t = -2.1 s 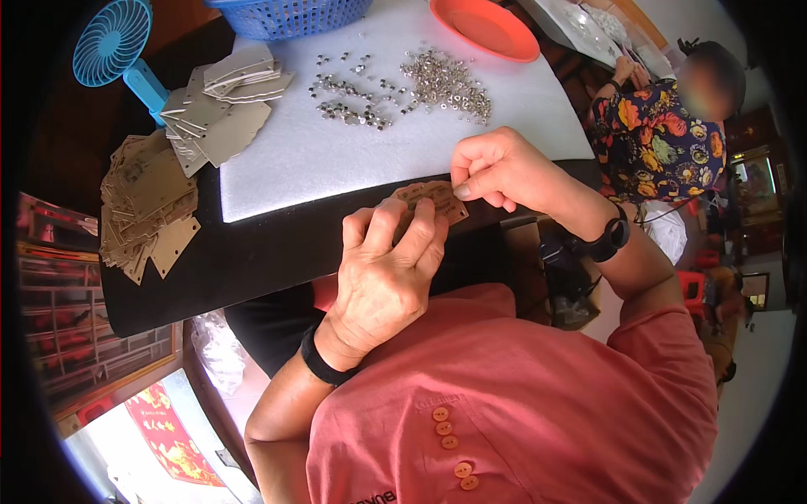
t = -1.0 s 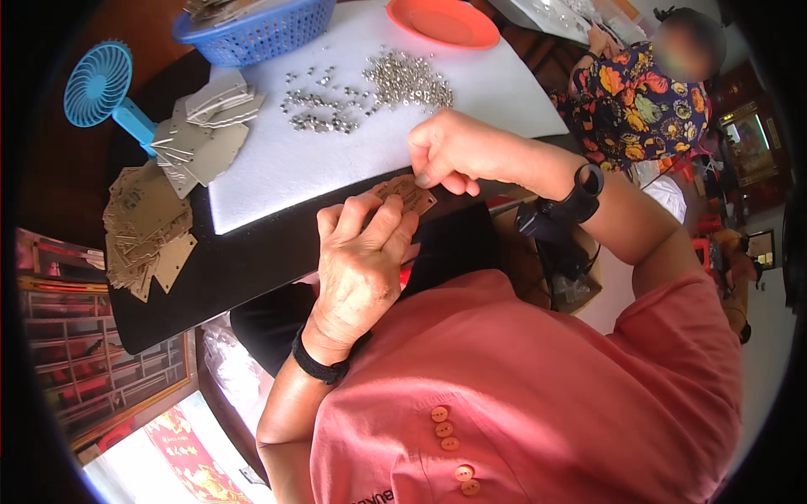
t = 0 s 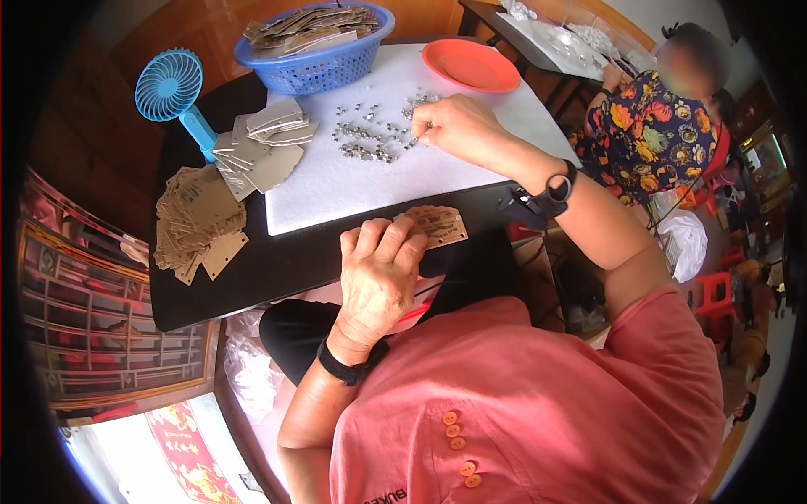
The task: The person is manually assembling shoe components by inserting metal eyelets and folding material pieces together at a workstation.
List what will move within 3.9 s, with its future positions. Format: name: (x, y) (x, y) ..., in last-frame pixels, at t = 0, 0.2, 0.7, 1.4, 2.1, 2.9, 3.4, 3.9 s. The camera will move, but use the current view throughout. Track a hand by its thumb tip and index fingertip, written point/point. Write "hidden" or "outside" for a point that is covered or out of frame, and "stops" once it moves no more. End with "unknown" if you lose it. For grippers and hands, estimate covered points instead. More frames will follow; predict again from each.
right hand: (427, 136)/(423, 132) (426, 133)/(424, 130) (433, 140)/(434, 138) (441, 206)/(443, 202) (443, 209)/(444, 207) (444, 209)/(447, 207) (440, 187)/(445, 186) (430, 141)/(430, 138)

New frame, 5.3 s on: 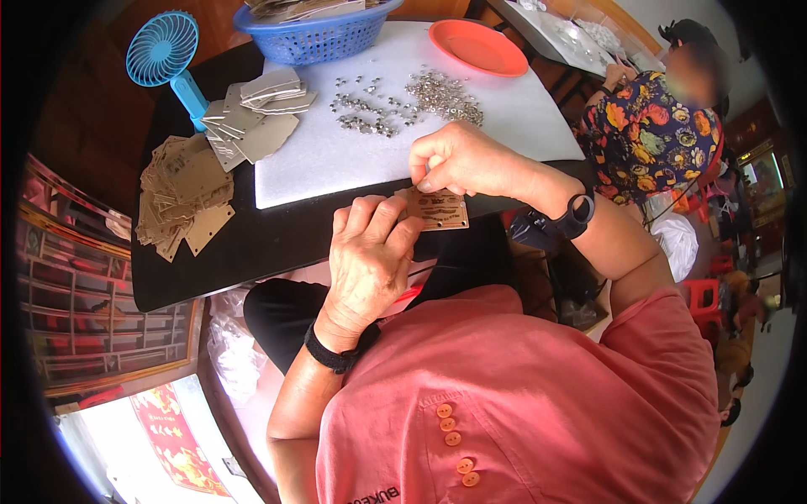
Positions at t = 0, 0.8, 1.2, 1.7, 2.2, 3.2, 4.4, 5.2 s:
printed brown tag with eyelets: (436, 209) (436, 213) (439, 211) (431, 206) (420, 208) hidden outside hidden
left hand: (410, 239)/(417, 224) (411, 246)/(421, 225) (410, 250)/(423, 224) (413, 242)/(417, 212) (404, 230)/(408, 187) (241, 104)/(238, 93) (263, 1)/(248, 19) (273, 27)/(275, 19)
right hand: (424, 188)/(428, 187) (419, 192)/(424, 190) (419, 190)/(426, 185) (446, 162)/(447, 157) (472, 171)/(473, 166) (468, 176)/(472, 173) stops

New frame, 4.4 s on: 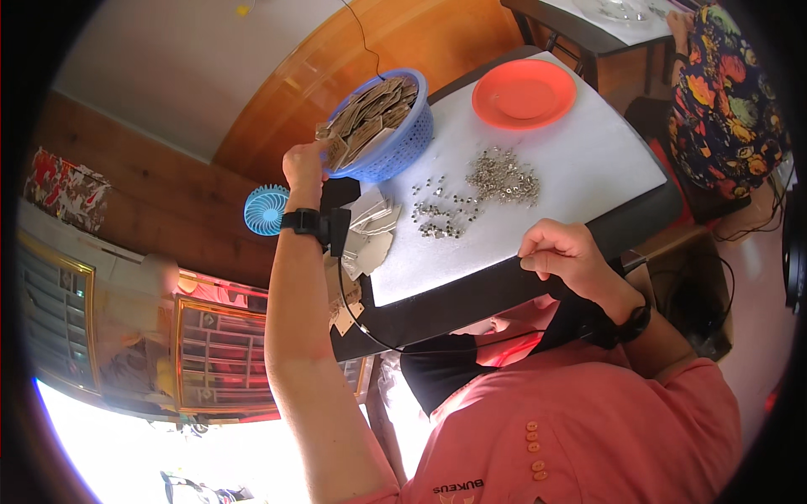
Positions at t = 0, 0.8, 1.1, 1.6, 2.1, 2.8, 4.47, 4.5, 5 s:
plain brown punched card: hidden hidden hidden hidden hidden (339, 298) (419, 276) stops
white punched card: hidden hidden hidden hidden hidden hidden (352, 235) (352, 234) (334, 279)
left hand: (326, 138)/(326, 152) (348, 152)/(347, 143) (346, 175)/(341, 160) (335, 289)/(331, 275) (332, 294)/(324, 275) (345, 306)/(337, 286) (357, 253)/(348, 222) (357, 253)/(348, 221) (320, 286)/(344, 251)

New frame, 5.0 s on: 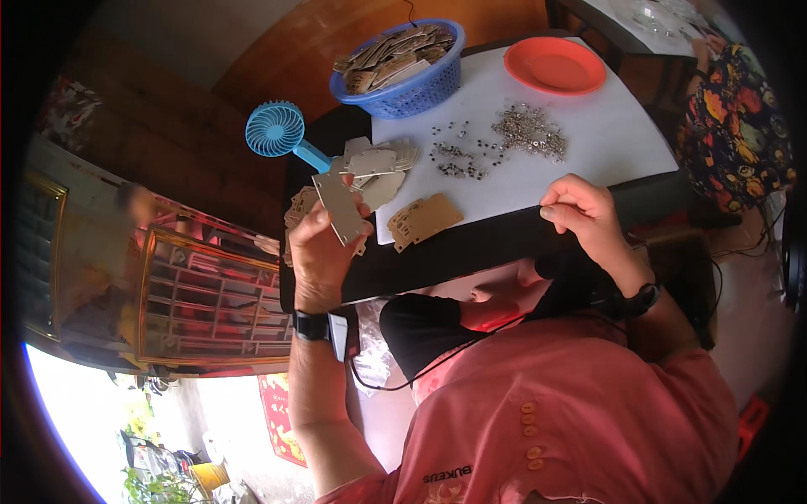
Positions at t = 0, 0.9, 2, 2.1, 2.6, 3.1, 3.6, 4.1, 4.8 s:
plain brown punched card: (432, 215) (432, 215) (431, 213) (431, 213) (426, 210) (452, 201) (466, 204) (473, 217) hidden
white punched card: (338, 207) (473, 248) (510, 202) (512, 198) (503, 199) (479, 207) (489, 219) (507, 177) (458, 203)
left hand: (324, 210)/(351, 180) (473, 257)/(473, 221) (427, 238)/(414, 225) (423, 235)/(412, 216) (433, 233)/(415, 201) (452, 221)/(484, 215) (476, 238)/(485, 237) (443, 216)/(474, 212) (466, 211)/(477, 210)
right hand: (544, 213)/(548, 209) (487, 275)/(473, 219) (530, 189)/(527, 183) (531, 191)/(531, 185) (533, 207)/(530, 195) (507, 237)/(505, 231) (514, 205)/(515, 180) (543, 189)/(550, 184) (498, 222)/(502, 199)

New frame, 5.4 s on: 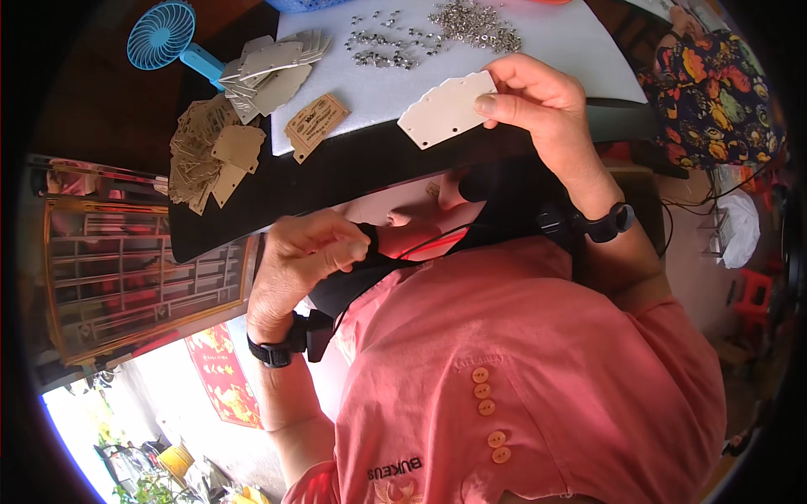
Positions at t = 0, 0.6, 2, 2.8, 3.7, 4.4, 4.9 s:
printed brown punched card: (315, 123) (315, 123) (315, 123) (315, 123) (345, 113) (342, 134) (322, 147)
white punched card: (448, 110) (470, 128) (464, 133) (458, 116) (463, 115) (466, 111) (483, 130)
left hand: (364, 247)/(365, 243) (383, 204)/(381, 206) (410, 236)/(406, 230) (319, 154)/(310, 113) (358, 138)/(348, 73) (311, 132)/(341, 80) (289, 157)/(322, 91)
right hand: (479, 103)/(475, 92) (500, 118)/(501, 107) (494, 122)/(497, 111) (488, 111)/(482, 81) (492, 107)/(487, 86) (496, 100)/(492, 86) (529, 158)/(540, 155)

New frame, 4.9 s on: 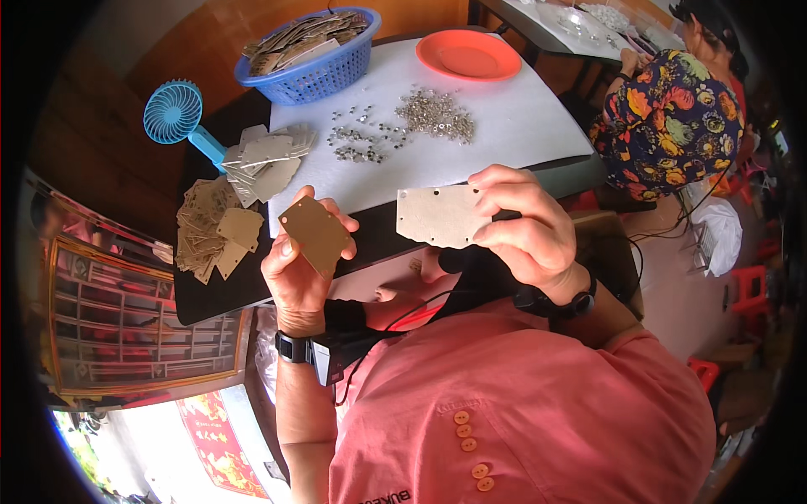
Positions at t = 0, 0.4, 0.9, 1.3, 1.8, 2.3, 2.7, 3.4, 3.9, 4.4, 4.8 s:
printed brown punched card: (315, 234) (317, 240) (320, 240) (315, 222) (333, 234) (347, 225) hidden hidden hidden hidden hidden
white punched card: (440, 215) (439, 225) (444, 219) (423, 236) (396, 207) (391, 217) (399, 213) (402, 229) (405, 218) (412, 222) (412, 219)
left hand: (290, 242)/(313, 185) (291, 251)/(318, 207) (292, 246)/(327, 194) (274, 210)/(323, 198) (319, 246)/(313, 178) (387, 251)/(343, 182) (375, 229)/(373, 192) (375, 239)/(380, 222) (375, 236)/(375, 216) (405, 234)/(403, 225) (404, 227)/(402, 213)
right hand: (480, 233)/(486, 230) (476, 251)/(482, 248) (474, 203)/(475, 188) (455, 213)/(455, 198) (436, 197)/(438, 192) (416, 216)/(422, 199) (421, 212)/(417, 187) (432, 218)/(437, 216) (426, 214)/(433, 203) (431, 229)/(437, 217) (435, 221)/(439, 211)

